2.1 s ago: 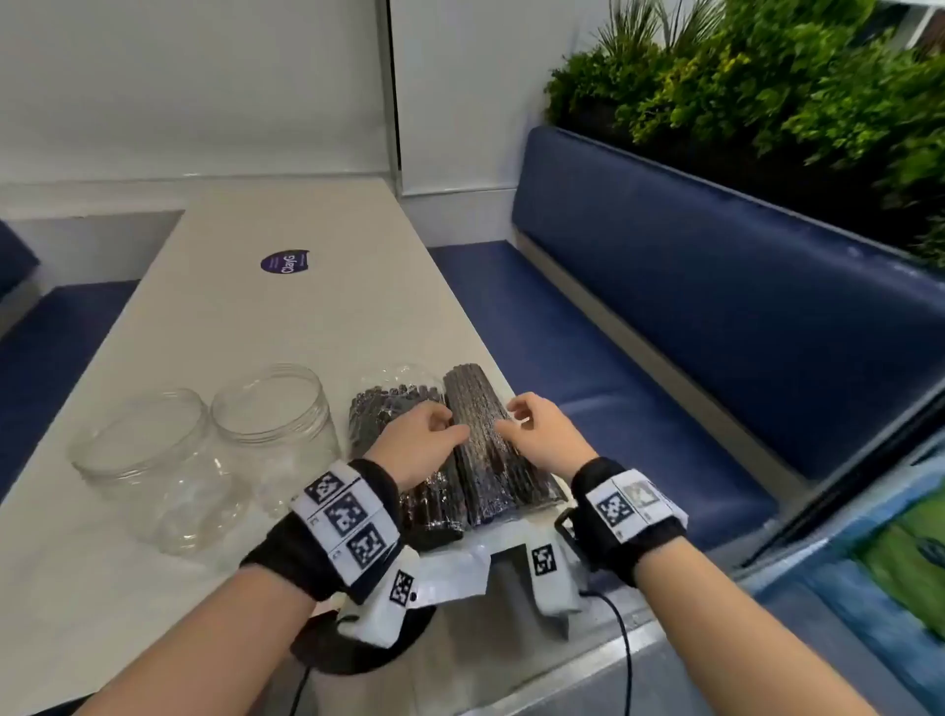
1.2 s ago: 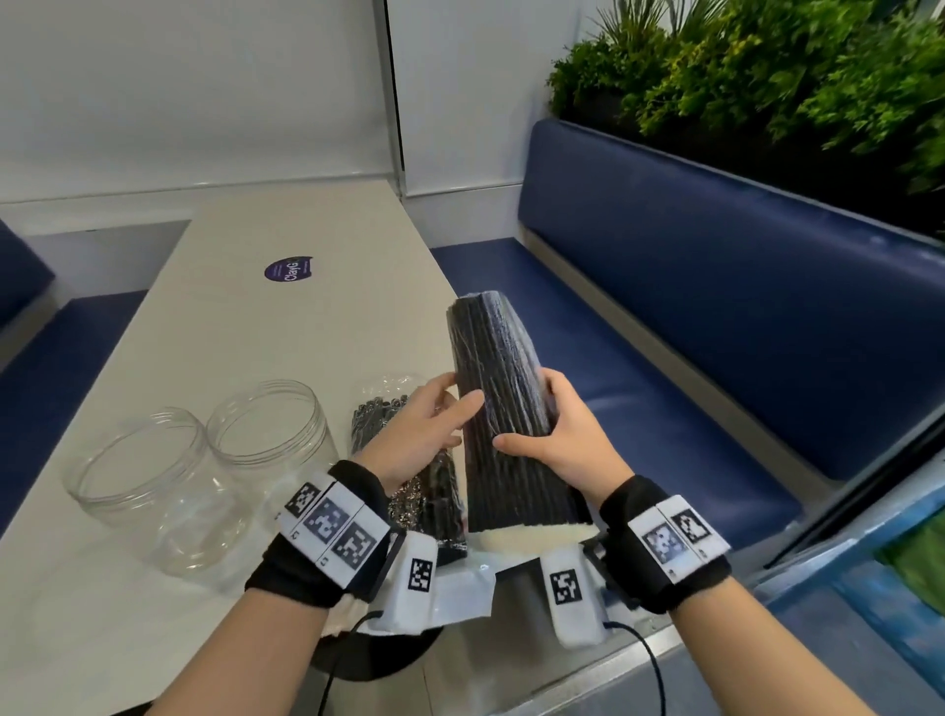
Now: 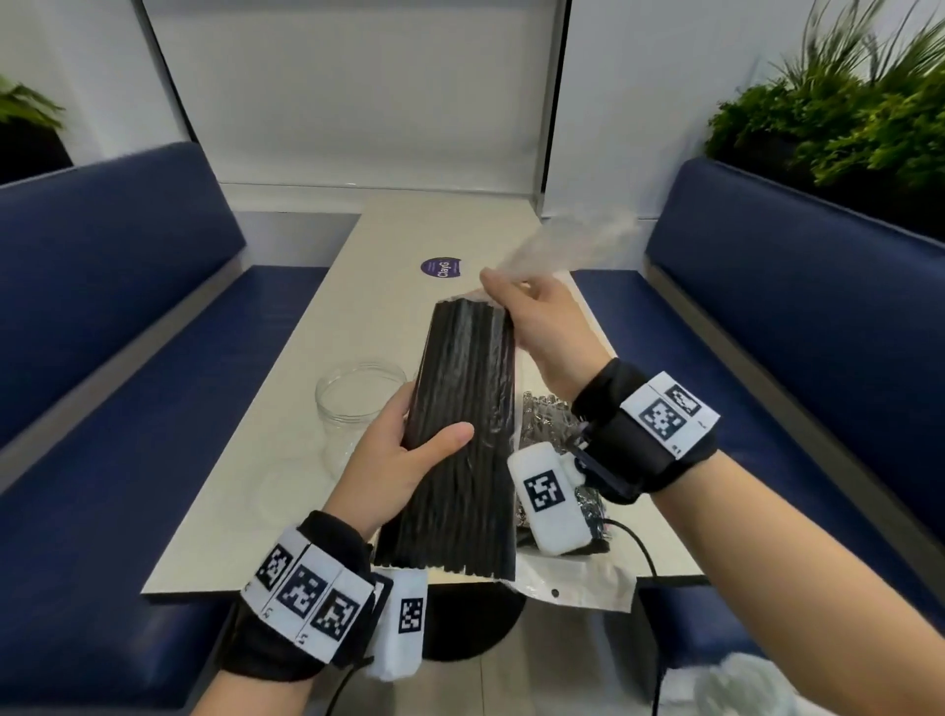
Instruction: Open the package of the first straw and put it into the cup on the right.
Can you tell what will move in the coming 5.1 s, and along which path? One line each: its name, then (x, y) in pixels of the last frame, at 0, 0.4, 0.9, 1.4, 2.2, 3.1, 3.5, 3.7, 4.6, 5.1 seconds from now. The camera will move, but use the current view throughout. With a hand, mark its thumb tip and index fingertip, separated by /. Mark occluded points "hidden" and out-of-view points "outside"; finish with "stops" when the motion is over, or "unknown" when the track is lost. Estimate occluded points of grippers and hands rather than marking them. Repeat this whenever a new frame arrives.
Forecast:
bundle of thin black straws: (461, 435) (448, 442) (465, 454) (458, 450) (453, 458) (433, 456) (414, 444) (406, 443) (360, 466) (371, 466)
plain clear plastic wrapper: (472, 399) (459, 404) (480, 392) (472, 391) (465, 366) (459, 359) (432, 328) (430, 331) (371, 343) (386, 341)
left hand: (471, 422)/(460, 384) (454, 430)/(443, 392) (471, 442)/(459, 404) (463, 438)/(451, 403) (457, 447)/(446, 408) (429, 451)/(413, 414) (413, 449)/(398, 418) (404, 456)/(385, 427) (410, 495)/(361, 451) (412, 506)/(375, 461)
right hand: (478, 276)/(468, 293) (453, 293)/(465, 309) (499, 279)/(477, 305) (467, 290)/(475, 317) (478, 293)/(475, 309) (510, 253)/(497, 280) (466, 289)/(461, 308) (485, 264)/(465, 281) (312, 448)/(324, 380) (312, 448)/(325, 426)

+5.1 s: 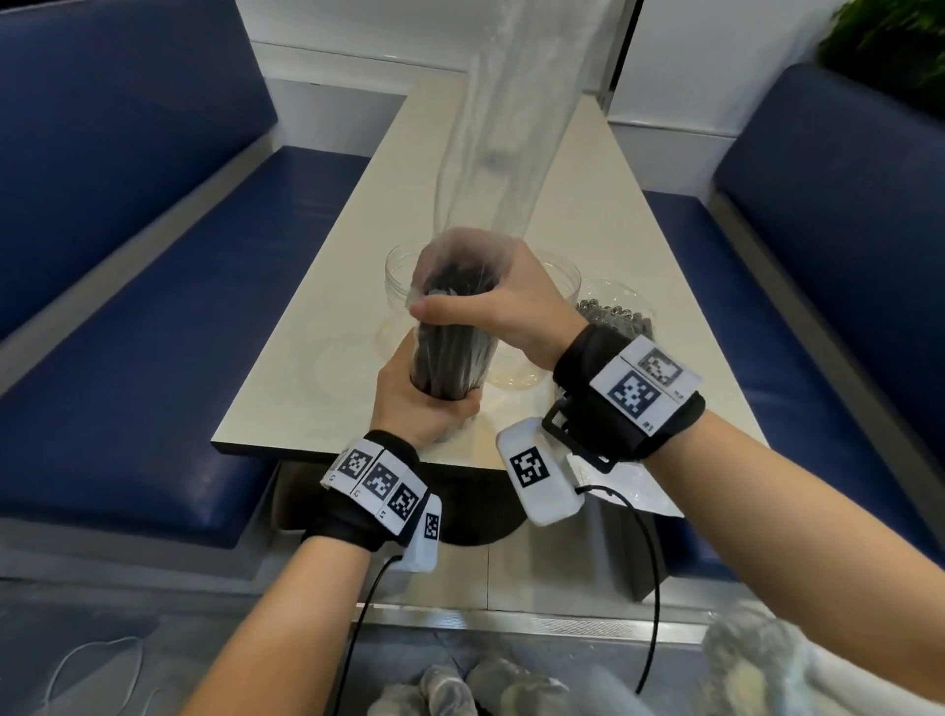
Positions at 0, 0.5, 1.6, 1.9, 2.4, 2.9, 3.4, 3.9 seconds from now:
bundle of thin black straws: (453, 343) (460, 333) (478, 339) (483, 343) (484, 343) (479, 336) stops
plain clear plastic wrapper: (484, 207) (488, 210) (506, 235) (506, 254) (496, 284) (480, 325) (477, 348) (474, 362)
left hand: (480, 393)/(447, 343) (485, 390)/(453, 346) (505, 382)/(467, 328) (507, 405)/(470, 363) (509, 392)/(474, 342) (506, 386)/(470, 342) (511, 368)/(472, 333) (521, 389)/(461, 340)
right hand: (409, 308)/(422, 287) (411, 276)/(424, 250) (428, 303)/(440, 282) (441, 315)/(451, 285) (443, 304)/(454, 281) (436, 296)/(444, 243) (425, 296)/(422, 243) (443, 275)/(437, 275)

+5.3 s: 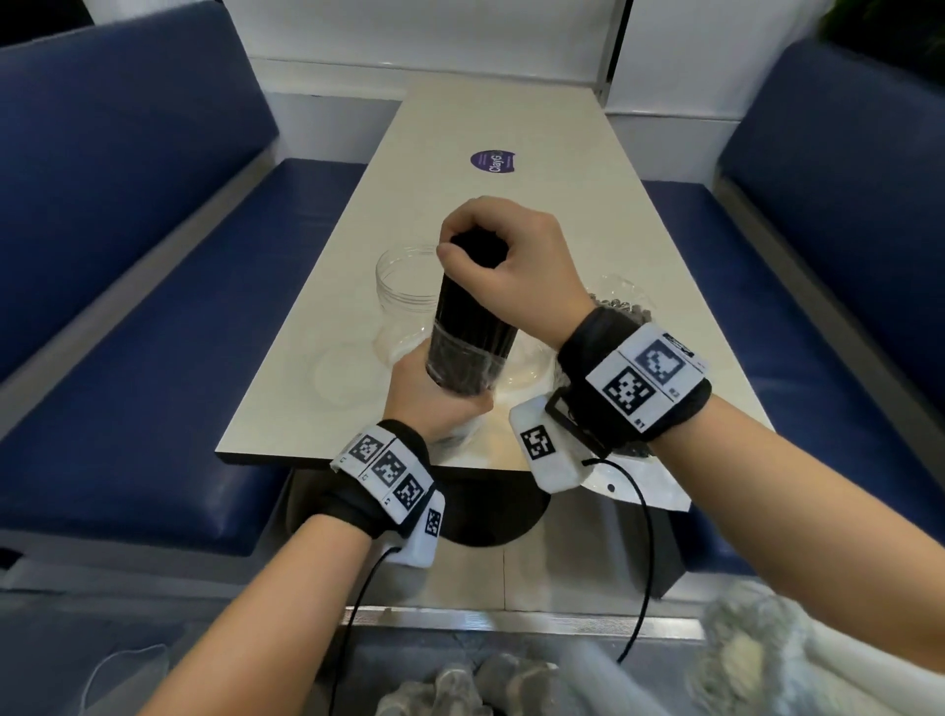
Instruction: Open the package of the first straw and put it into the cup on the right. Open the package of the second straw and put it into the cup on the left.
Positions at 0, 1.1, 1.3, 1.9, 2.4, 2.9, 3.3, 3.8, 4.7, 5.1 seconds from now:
bundle of thin black straws: (471, 325) (416, 214) (442, 213) (502, 209) (536, 247) (527, 257) stops
bundle of thick black straws: (626, 313) (626, 313) (626, 313) (626, 313) (626, 313) (626, 313) (626, 313) (626, 313) (644, 370) (789, 336)
plain clear plastic wrapper: (462, 372) (347, 192) (363, 166) (489, 124) (515, 98) (388, 73) (414, 74) (611, 257) (616, 342) (623, 349)
plastic wrapper with colored stripes: (642, 480) (642, 480) (642, 480) (642, 480) (642, 480) (642, 480) (642, 480) (642, 480) (651, 381) (813, 321)
left hand: (492, 389)/(475, 360) (382, 256)/(389, 221) (401, 244)/(416, 215) (493, 212)/(508, 206) (501, 181)/(542, 172) (456, 145)/(500, 114) (436, 88)/(403, 40) (636, 285)/(595, 299) (572, 353)/(587, 294) (626, 355)/(603, 330)
right hand: (447, 242)/(441, 245) (489, 298)/(553, 230) (493, 300)/(542, 238) (493, 307)/(538, 244) (498, 306)/(535, 249) (499, 304)/(535, 253) (494, 297)/(549, 227) (622, 207)/(623, 216) (609, 363)/(626, 366) (768, 340)/(833, 318)

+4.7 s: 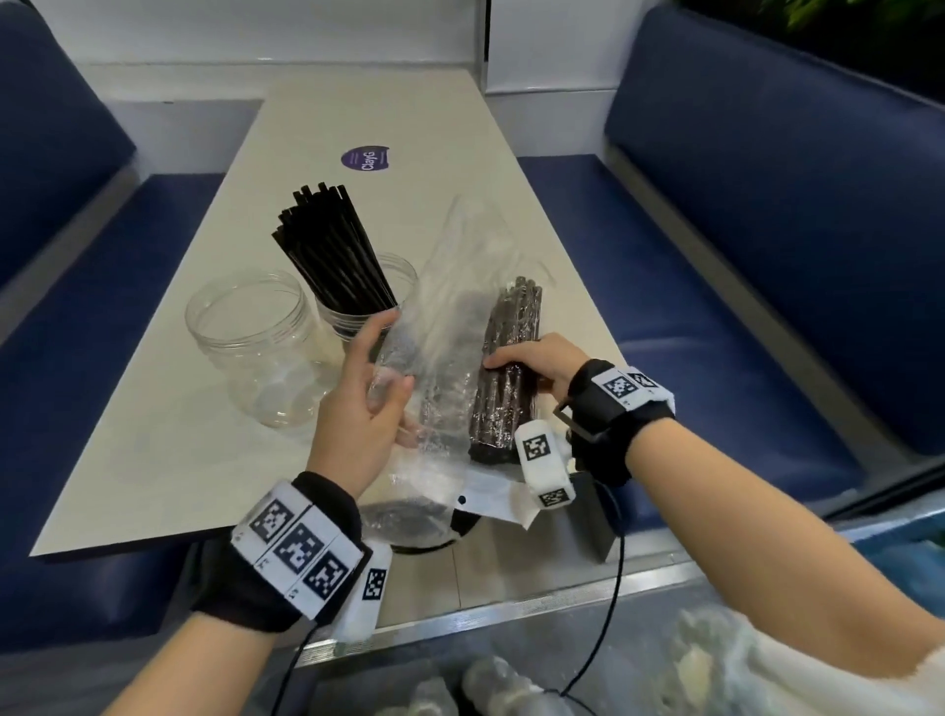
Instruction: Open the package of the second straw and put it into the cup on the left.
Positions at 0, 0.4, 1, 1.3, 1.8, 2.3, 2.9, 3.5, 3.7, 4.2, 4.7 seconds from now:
bundle of thick black straws: (505, 372) (624, 321) (672, 287) (621, 203) (226, 311) (182, 401) (130, 416) (169, 400) (171, 400) (161, 400) (162, 405)
plain clear plastic wrapper: (440, 362) (481, 354) (504, 376) (465, 379) stops
plastic wrapper with colored stripes: (503, 387) (627, 309) (685, 257) (629, 195) (224, 291) (184, 394) (146, 436) (184, 428) (186, 431) (181, 446) (183, 461)
left hand: (413, 374)/(406, 314) (489, 358)/(467, 333) (509, 379)/(464, 345) (441, 337)/(436, 329) (331, 389)/(237, 278) (297, 427)/(231, 364) (177, 368)/(157, 366) (250, 393)/(147, 280) (265, 410)/(176, 287) (260, 420)/(187, 306) (271, 447)/(221, 336)
right hand: (474, 368)/(501, 364) (613, 324)/(668, 293) (653, 303)/(741, 264) (609, 254)/(694, 178) (304, 363)/(347, 259) (211, 367)/(256, 246) (251, 360)/(255, 349) (223, 380)/(252, 266) (218, 393)/(252, 268) (217, 427)/(233, 280) (212, 434)/(223, 293)

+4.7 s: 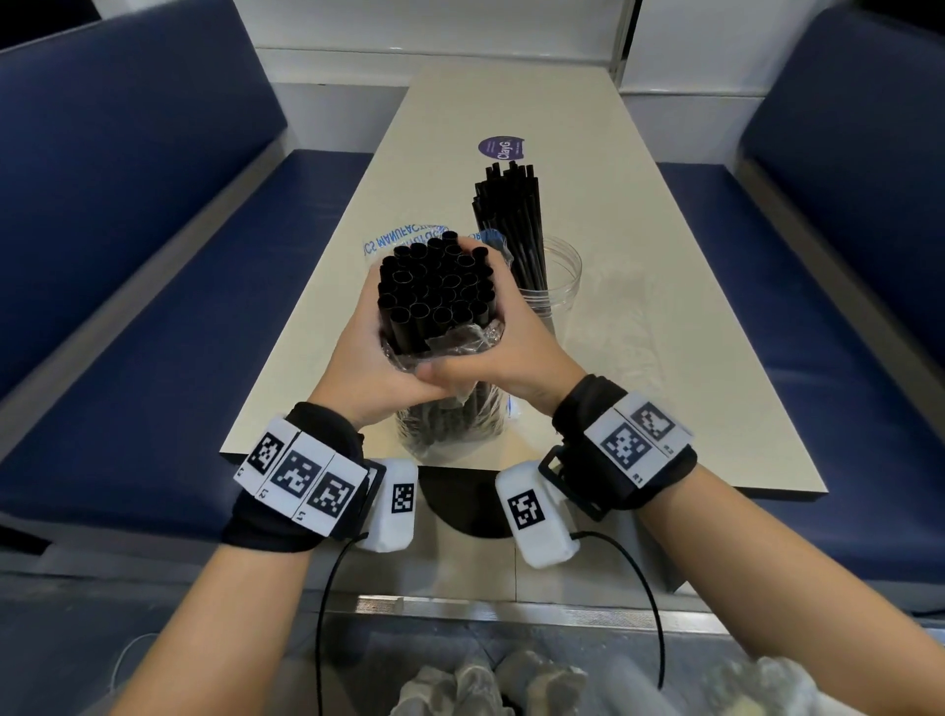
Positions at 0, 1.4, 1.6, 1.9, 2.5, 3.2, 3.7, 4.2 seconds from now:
bundle of thick black straws: (442, 332) (420, 346) (420, 350) (411, 342) (405, 341) (289, 299) (270, 264) (302, 248)
plastic wrapper with colored stripes: (447, 384) (431, 417) (431, 424) (424, 426) (416, 418) (313, 384) (225, 340) (246, 283)
right hand: (418, 373)/(444, 249) (404, 387)/(427, 308) (406, 393)/(429, 319) (397, 391)/(423, 314) (385, 388)/(421, 310) (395, 267)/(410, 243) (392, 325)/(414, 301) (376, 339)/(438, 233)

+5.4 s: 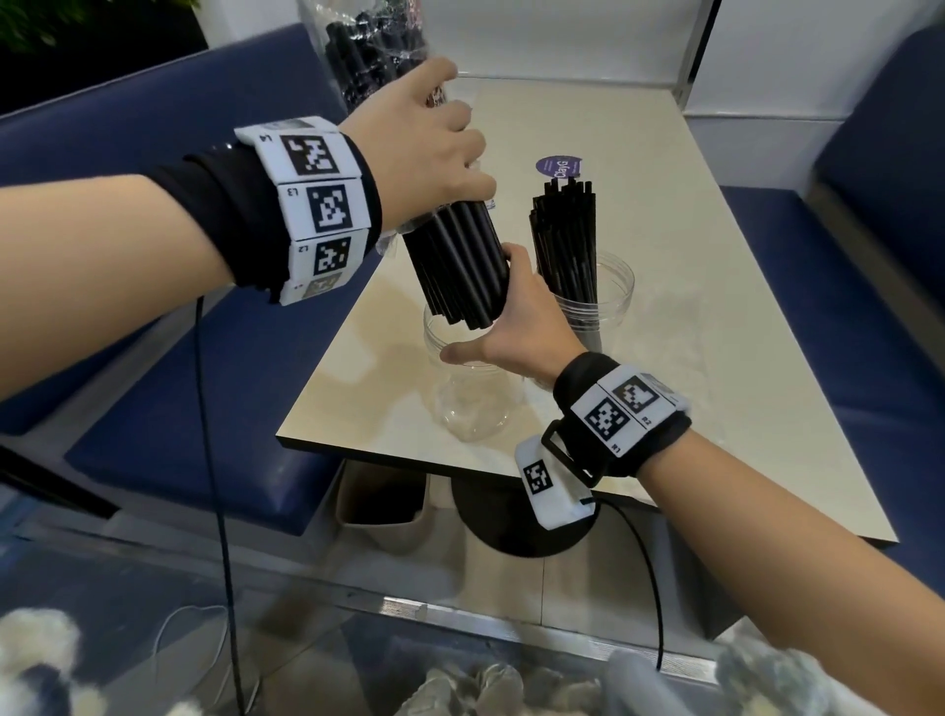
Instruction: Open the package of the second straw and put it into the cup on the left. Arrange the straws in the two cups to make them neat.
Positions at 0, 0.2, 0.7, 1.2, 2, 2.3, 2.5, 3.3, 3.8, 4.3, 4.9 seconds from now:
bundle of thick black straws: (425, 177) (434, 179) (438, 182) (432, 183) (440, 245) (458, 255) (469, 273) (471, 290) stops
plastic wrapper with colored stripes: (387, 89) (403, 95) (419, 99) (410, 106) (405, 123) (421, 100) (439, 90) (331, 164) (329, 287) (676, 271) (689, 388)
left hand: (421, 172)/(441, 190) (448, 163)/(458, 191) (476, 179)/(493, 201) (469, 183)/(487, 204) (432, 220)/(470, 235) (441, 197)/(479, 214) (447, 195)/(485, 212) (361, 186)/(336, 71) (393, 274)/(328, 165) (651, 373)/(566, 208) (661, 428)/(650, 405)
right hand: (435, 353)/(483, 251) (434, 355)/(482, 259) (434, 342)/(489, 263) (419, 339)/(488, 248) (413, 332)/(462, 265) (420, 327)/(476, 258) (429, 328)/(488, 248) (428, 329)/(516, 238) (387, 342)/(483, 194) (735, 219)/(746, 229) (658, 386)/(645, 358)

